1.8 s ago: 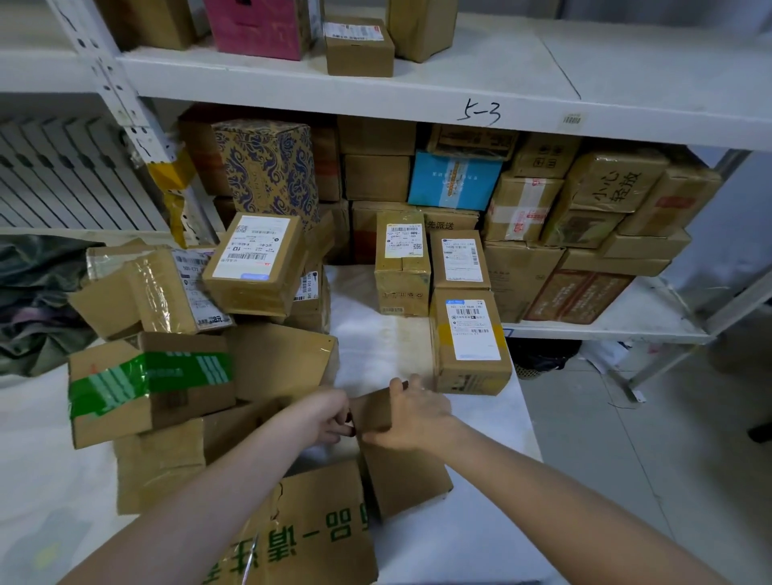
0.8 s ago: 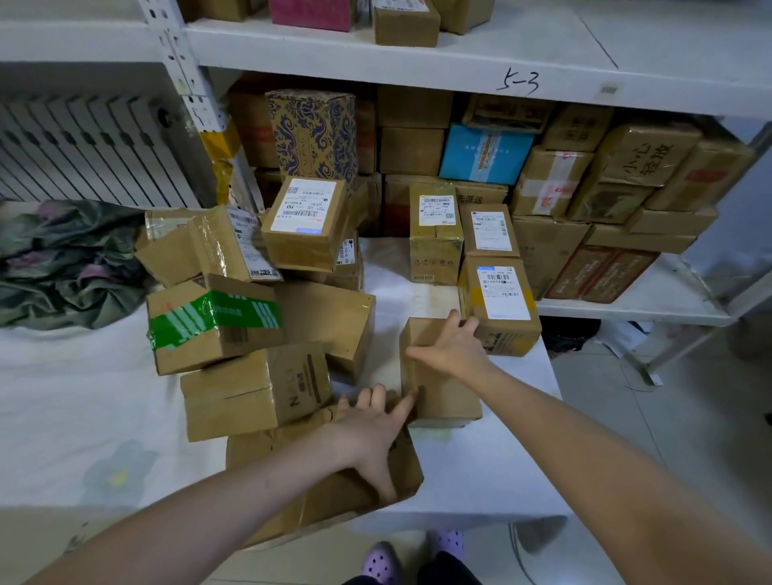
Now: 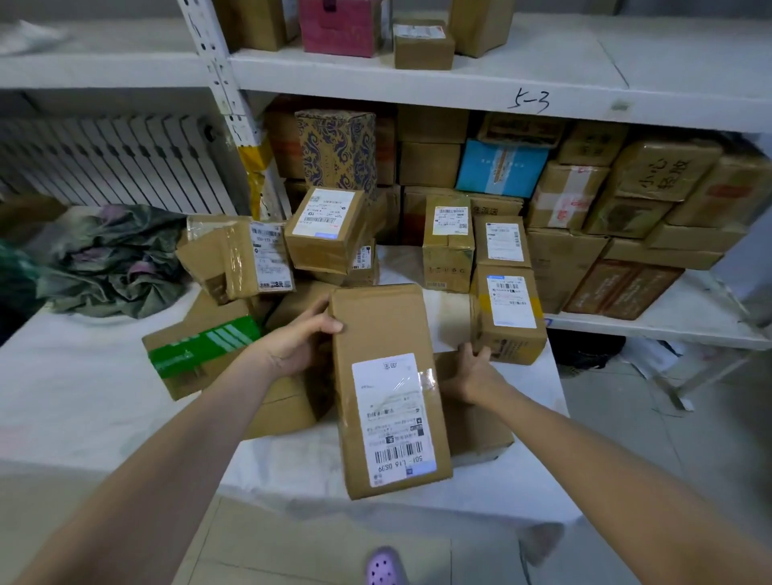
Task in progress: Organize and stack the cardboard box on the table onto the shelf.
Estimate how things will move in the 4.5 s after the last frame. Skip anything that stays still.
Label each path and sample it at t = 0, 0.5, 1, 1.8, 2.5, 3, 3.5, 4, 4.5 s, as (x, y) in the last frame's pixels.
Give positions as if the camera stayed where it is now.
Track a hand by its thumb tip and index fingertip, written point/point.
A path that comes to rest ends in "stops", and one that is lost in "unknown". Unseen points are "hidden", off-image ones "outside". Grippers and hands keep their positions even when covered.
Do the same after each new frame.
narrow plain brown box: (473, 420) (444, 436) (410, 447) (394, 415) stops
long box with green lettering and white label: (388, 388) (348, 362) (328, 366) (368, 259) (443, 291) (527, 419) (486, 413) (485, 417) (523, 409)
left hand: (344, 331)/(353, 295) (271, 321)/(292, 294) (194, 330)/(240, 308) (305, 265)/(306, 273) (349, 263)/(357, 277) (509, 443)/(500, 422) (501, 403)/(498, 386) (466, 379)/(471, 366) (384, 327)/(385, 313)
right hand: (425, 390)/(458, 351) (392, 388)/(442, 365) (386, 406)/(401, 402) (428, 269)/(441, 282) (514, 248)/(485, 259) (560, 358)/(526, 369) (526, 370)/(542, 358) (525, 367)/(513, 354) (436, 341)/(424, 334)

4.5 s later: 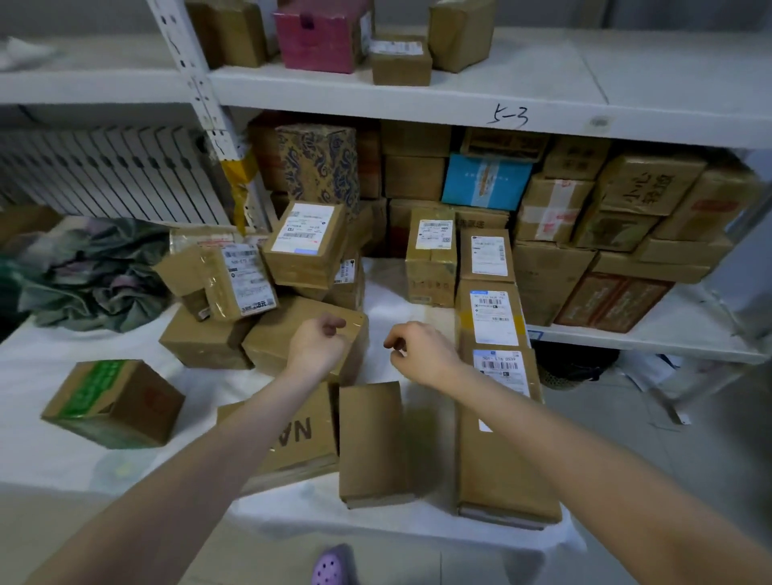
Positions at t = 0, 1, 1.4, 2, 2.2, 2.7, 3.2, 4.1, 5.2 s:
small box with 113 label: (306, 244) (300, 233) (316, 284) (293, 320) stops
blue and gold patterned box: (318, 165) (318, 165) (318, 165) (299, 182) (300, 181) (303, 179) (319, 210) (358, 215) (387, 296)
left hand: (340, 336)/(344, 322) (274, 206)/(267, 206) (291, 217)/(289, 217) (280, 176)/(262, 177) (269, 168)/(254, 158) (246, 160)/(266, 176) (288, 187)/(299, 206) (314, 218)/(335, 152) (378, 273)/(375, 277)
right hand: (394, 350)/(383, 343) (303, 215)/(311, 231) (308, 267)/(313, 277) (333, 207)/(341, 204) (310, 184)/(346, 157) (312, 209)/(340, 165) (358, 227)/(335, 172) (361, 236)/(377, 164) (388, 289)/(416, 305)

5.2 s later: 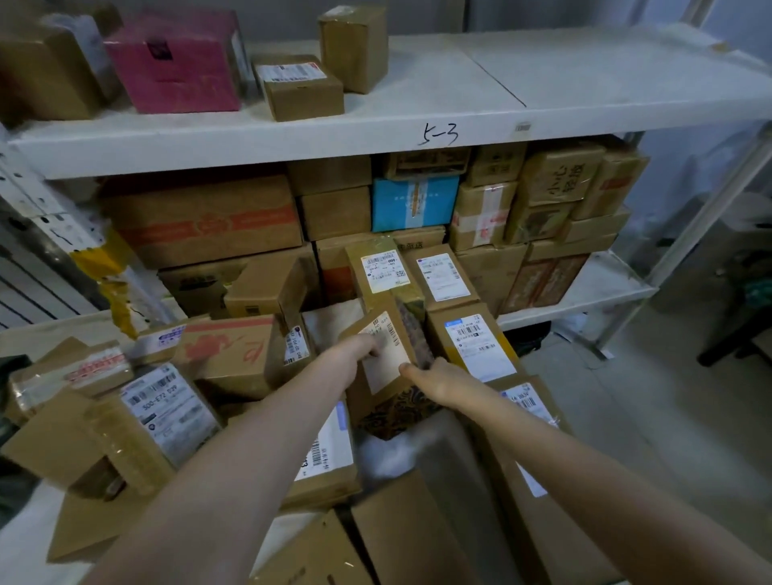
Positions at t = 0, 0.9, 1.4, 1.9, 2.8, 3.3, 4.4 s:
narrow plain brown box: (410, 533) (410, 533) (410, 533) (410, 533) (410, 533) (410, 533) (426, 568)
blue and gold patterned box: (386, 365) (422, 386) stops
brown box with barcode and QR label: (268, 289) (268, 289) (279, 306) (288, 268) (347, 296) (269, 328) (245, 405)
left hand: (383, 349)/(378, 354) (353, 309)/(349, 306) (311, 292)/(246, 267) (306, 272)/(248, 253) (316, 277)/(288, 279) (280, 299)/(209, 299) (228, 416)/(223, 394)
right hand: (400, 364)/(426, 368) (399, 352)/(398, 347) (360, 347)/(351, 340) (330, 314)/(333, 305) (380, 286)/(355, 298) (302, 321)/(319, 303) (387, 541)/(406, 468)

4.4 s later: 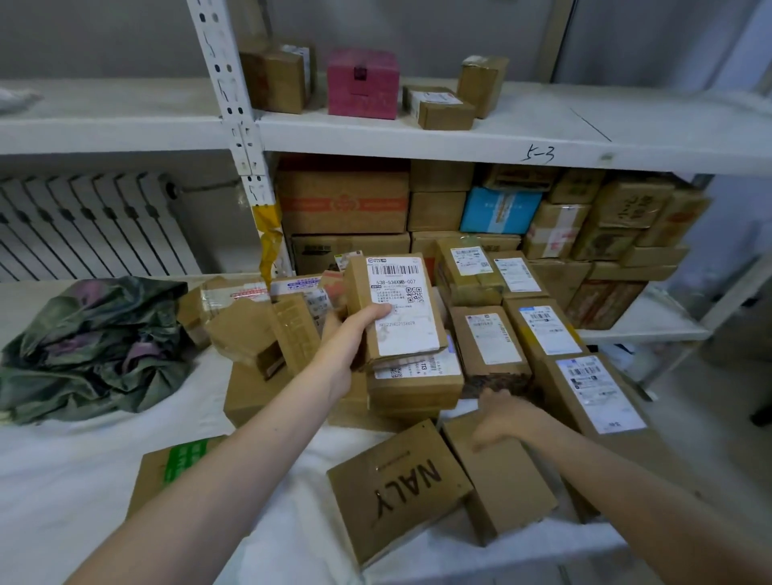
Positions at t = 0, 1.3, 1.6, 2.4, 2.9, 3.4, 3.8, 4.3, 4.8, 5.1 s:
narrow plain brown box: (498, 474) (490, 467) (390, 516) stops
small box with 113 label: (416, 376) (416, 376) (416, 376) (479, 351) (534, 427) (468, 457) (516, 436) (487, 411) (503, 430) (511, 426)
brown box with barcode and QR label: (393, 309) (420, 340) (354, 354) (382, 410) (398, 440) (376, 440) (453, 456) (518, 531) (514, 537) (518, 530)
left hand: (389, 309)/(372, 304) (415, 338)/(387, 335) (339, 347)/(340, 347) (359, 401)/(371, 399) (382, 428)/(392, 429) (355, 425)/(364, 422) (433, 439)/(439, 436) (501, 519)/(506, 520) (501, 523)/(498, 527) (501, 515)/(502, 521)
right hand: (470, 445)/(482, 403) (478, 462)/(501, 420) (455, 398)/(468, 350) (515, 384)/(487, 306) (548, 442)/(527, 383) (505, 484)/(475, 410) (534, 410)/(476, 405) (512, 390)/(482, 361) (495, 419)/(473, 371) (504, 400)/(470, 376)

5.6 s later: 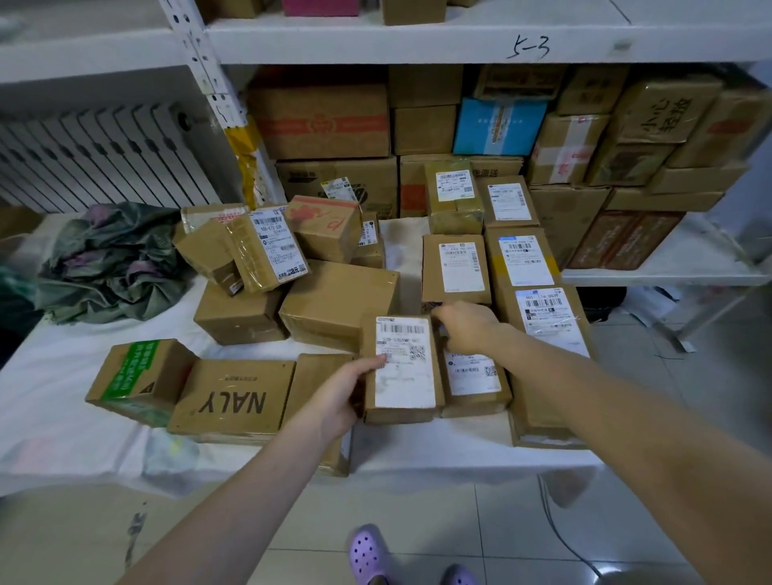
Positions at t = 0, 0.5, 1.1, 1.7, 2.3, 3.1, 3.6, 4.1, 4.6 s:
small box with 113 label: (473, 372) (473, 381) (428, 351) (457, 342) (449, 336) (469, 340) (473, 350) stops
brown box with barcode and QR label: (402, 368) (407, 366) (262, 338) (252, 367) (260, 360) (350, 339) (392, 356) (409, 325) (399, 344)
left hand: (387, 364)/(396, 363) (395, 358)/(388, 355) (250, 326)/(260, 333) (237, 337)/(216, 323) (291, 345)/(244, 289) (373, 326)/(342, 277) (401, 330)/(366, 298) (400, 329)/(381, 307) (380, 345)/(370, 336)
right hand: (446, 339)/(441, 328) (453, 388)/(432, 321) (431, 377)/(400, 293) (356, 338)/(358, 300) (432, 334)/(426, 271) (470, 355)/(458, 339) (424, 310)/(422, 319) (402, 295)/(443, 296) (395, 308)/(421, 315)

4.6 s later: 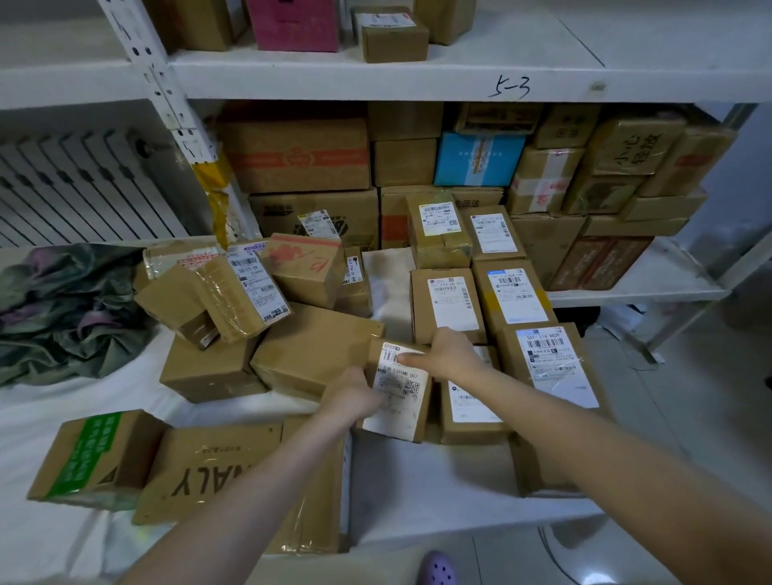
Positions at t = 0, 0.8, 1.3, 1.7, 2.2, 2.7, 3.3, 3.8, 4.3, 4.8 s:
brown box with barcode and QR label: (398, 390) (422, 406) stops
small box with red print: (303, 269) (303, 269) (316, 273) (310, 270) (295, 263) (247, 287) (222, 327) (193, 340) stops
glossy taped box with white label: (241, 293) (241, 293) (268, 321) (253, 316) (235, 311) (146, 342) (94, 381) stops
left hand: (382, 397)/(369, 386) (349, 325)/(351, 322) (287, 277)/(266, 249) (246, 271)/(240, 263) (212, 289)/(186, 268) (79, 309)/(66, 327) (124, 332)/(137, 311) (208, 295)/(224, 283) (308, 355)/(298, 387) (281, 336)/(299, 361)
right hand: (395, 356)/(423, 361) (394, 335)/(388, 330) (321, 304)/(329, 236) (309, 285)/(328, 240) (312, 242)/(312, 270) (277, 243)/(255, 290) (237, 314)/(247, 347) (297, 358)/(326, 313) (330, 340)/(355, 331) (329, 326)/(339, 323)

